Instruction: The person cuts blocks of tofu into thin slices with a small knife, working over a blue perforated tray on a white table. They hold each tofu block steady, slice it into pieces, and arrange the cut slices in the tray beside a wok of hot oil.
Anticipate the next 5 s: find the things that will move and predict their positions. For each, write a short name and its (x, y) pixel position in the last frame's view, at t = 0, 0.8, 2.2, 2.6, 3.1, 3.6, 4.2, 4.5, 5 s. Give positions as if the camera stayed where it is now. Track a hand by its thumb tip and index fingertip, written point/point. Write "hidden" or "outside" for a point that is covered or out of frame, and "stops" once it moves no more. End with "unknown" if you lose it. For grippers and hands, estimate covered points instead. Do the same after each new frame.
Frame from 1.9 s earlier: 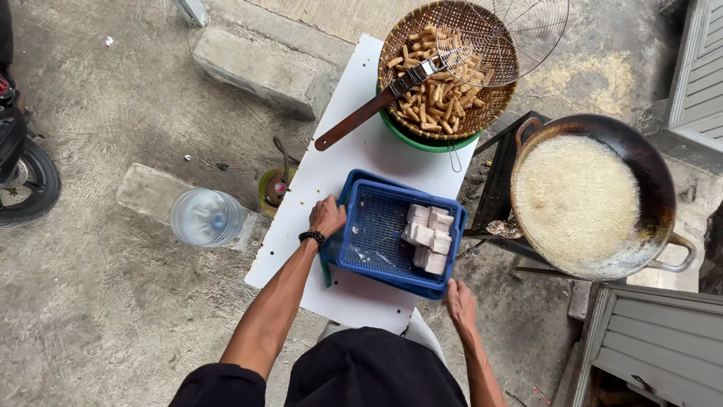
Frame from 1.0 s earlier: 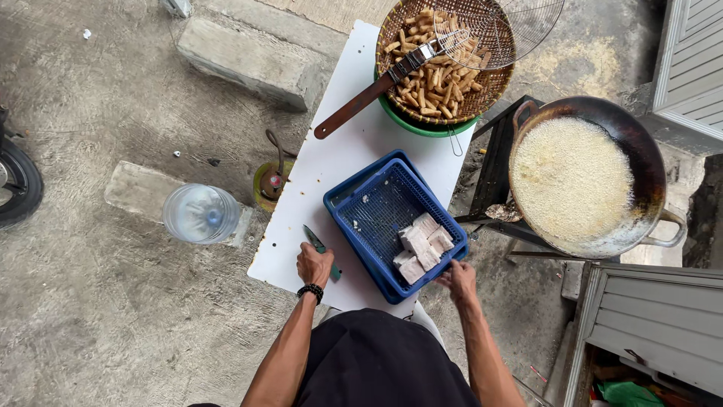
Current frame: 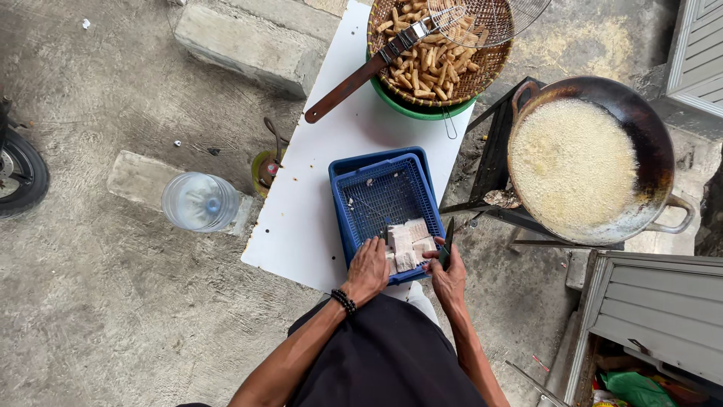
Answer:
small green-handled knife: (447, 244) (433, 249) (373, 219) (375, 220) (382, 223) (371, 220) (372, 223) (373, 221) (373, 216)
white tofu block: (387, 263) (381, 258) (358, 213) (354, 216) (351, 218) (354, 208) (357, 212) (351, 215) (350, 212)
left hand: (388, 260)/(380, 237) (377, 264)/(380, 262) (363, 210)/(369, 198) (364, 211)/(365, 201) (357, 216)/(352, 204) (358, 208)/(363, 194) (361, 208)/(368, 200) (361, 211)/(359, 200) (359, 208)/(361, 198)
right hand: (434, 257)/(437, 238) (423, 261)/(422, 243) (373, 230)/(376, 235) (373, 228)/(366, 237) (380, 230)/(375, 235) (370, 229)/(372, 231) (370, 232)/(368, 241) (373, 229)/(375, 239) (374, 226)/(371, 237)

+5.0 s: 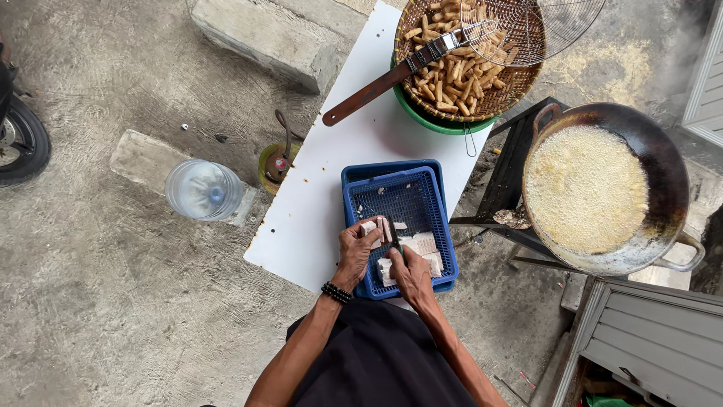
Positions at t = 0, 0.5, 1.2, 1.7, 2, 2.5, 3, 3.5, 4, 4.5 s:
small green-handled knife: (394, 237) (423, 197) (388, 223) (390, 223) (388, 221) (383, 221) (412, 195) (414, 198) (391, 219) (392, 221)
white tofu block: (371, 231) (384, 211) (376, 205) (379, 210) (372, 209) (369, 211) (386, 205) (379, 201) (381, 204) (378, 215)
left hand: (381, 228)/(383, 218) (393, 210)/(386, 206) (378, 205)/(382, 195) (383, 210)/(388, 199) (379, 210)/(381, 199) (376, 209)/(377, 199) (395, 205)/(390, 193) (383, 201)/(383, 193) (384, 205)/(387, 195) (377, 205)/(387, 199)
right hand: (395, 248)/(390, 259) (407, 199)/(414, 206) (387, 231)/(387, 233) (387, 232)/(390, 238) (388, 227)/(380, 236) (381, 229)/(381, 238) (395, 200)/(400, 203) (401, 198)/(412, 192) (389, 229)/(392, 233) (392, 230)/(382, 238)

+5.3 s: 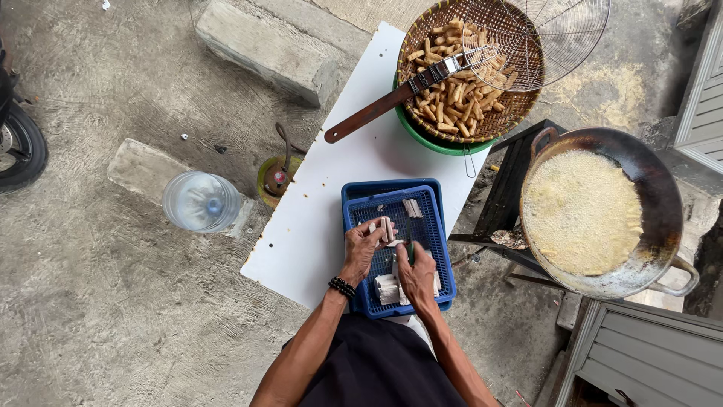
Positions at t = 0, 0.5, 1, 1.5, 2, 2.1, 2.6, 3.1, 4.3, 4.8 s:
small green-handled knife: (409, 245) (409, 213) (395, 237) (405, 241) (402, 201) (408, 201) (433, 238) (405, 243) (404, 210) (405, 206)
left hand: (383, 229)/(386, 218) (388, 220)/(384, 213) (388, 220)/(386, 211) (391, 223)/(393, 213) (381, 215)/(378, 209) (388, 222)/(385, 212) (393, 235)/(399, 226) (393, 222)/(392, 213) (390, 206)/(398, 204) (384, 200)/(380, 198)
right hand: (399, 244)/(397, 248) (399, 212)/(412, 202) (393, 244)/(394, 254) (398, 244)/(398, 251) (393, 205)/(402, 196) (398, 204)/(411, 190) (420, 238)/(428, 231) (401, 246)/(402, 249) (388, 214)/(395, 217) (394, 206)/(404, 188)

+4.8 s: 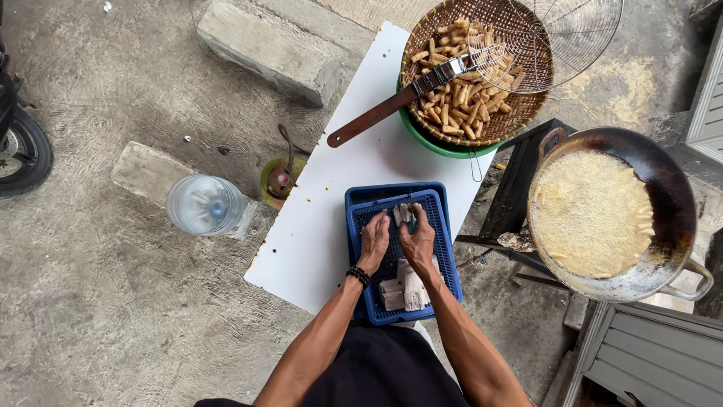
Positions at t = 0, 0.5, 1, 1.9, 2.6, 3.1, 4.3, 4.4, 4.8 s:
small green-handled knife: (412, 217) (444, 230) (466, 266) (442, 278) (401, 272) (402, 268) (395, 267) stops
white tofu block: (392, 294) (392, 294) (394, 296) (400, 262) (384, 247) (388, 252) (375, 249) stops
left hand: (391, 210)/(387, 207) (408, 244)/(403, 238) (418, 316)/(426, 293) (403, 261)/(400, 252) (389, 251)/(395, 234) (394, 255)/(402, 239) (385, 251)/(383, 240) stops
right hand: (401, 217)/(411, 198) (436, 225)/(438, 213) (456, 268)/(457, 259) (435, 278)/(434, 269) (400, 280)/(400, 273) (399, 277)/(402, 279) (393, 275)/(393, 278) stops

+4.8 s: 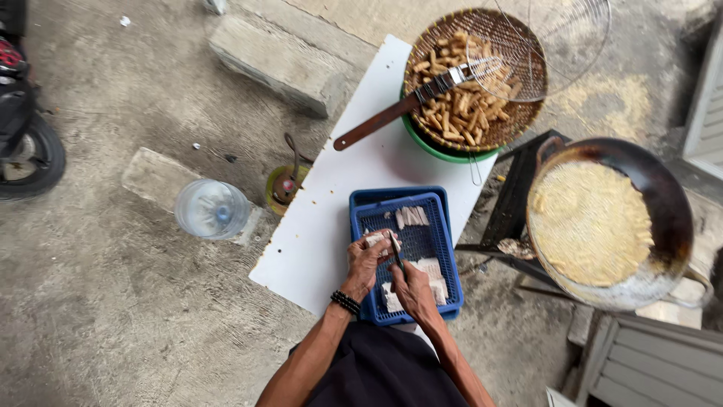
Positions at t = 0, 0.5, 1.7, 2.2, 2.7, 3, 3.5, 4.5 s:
small green-handled knife: (396, 253) (395, 256) (410, 212) (380, 249) (382, 255) (381, 253) (380, 254) (402, 216)
white tofu block: (378, 241) (374, 244) (370, 235) (367, 232) (370, 239) (366, 241) (362, 240) (377, 229)
left hand: (388, 241)/(389, 232) (385, 243)/(387, 231) (380, 231)/(374, 226) (369, 229)/(374, 218) (374, 237)/(380, 226) (373, 239)/(377, 231) (370, 239)/(369, 228) (384, 226)/(375, 218)
right hand: (395, 266)/(392, 272) (393, 267)/(385, 276) (394, 216)/(408, 203) (379, 257)/(380, 255) (380, 262)/(382, 267) (381, 262)/(373, 272) (379, 263)/(382, 273) (387, 221)/(395, 220)

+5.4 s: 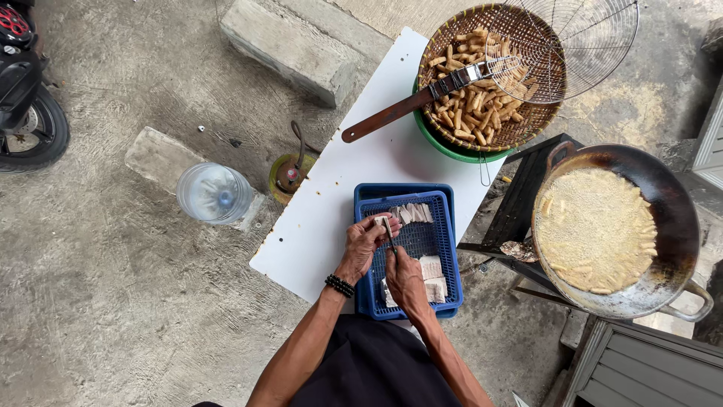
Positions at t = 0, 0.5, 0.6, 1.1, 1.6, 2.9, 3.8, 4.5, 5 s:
small green-handled knife: (391, 241) (393, 241) (399, 239) (402, 242) (425, 209) (394, 245) (424, 230) (424, 229) (404, 242)
white tofu block: (382, 225) (380, 228) (382, 227) (382, 229) (390, 218) (387, 233) (395, 227) (395, 217) (400, 224)
left hand: (386, 224)/(390, 214) (386, 227)/(389, 218) (385, 227)/(385, 216) (388, 229)/(388, 218) (401, 216)/(390, 213) (386, 228)/(393, 222) (400, 229)/(403, 217) (399, 220)/(392, 207) (399, 226)/(400, 215)
right hand: (389, 252)/(390, 261) (393, 250)/(382, 257) (395, 249)/(387, 255) (396, 248)/(394, 257) (407, 213)/(414, 214) (393, 254)/(383, 261) (408, 235)/(411, 235) (414, 230)/(416, 229) (400, 249)/(400, 260)

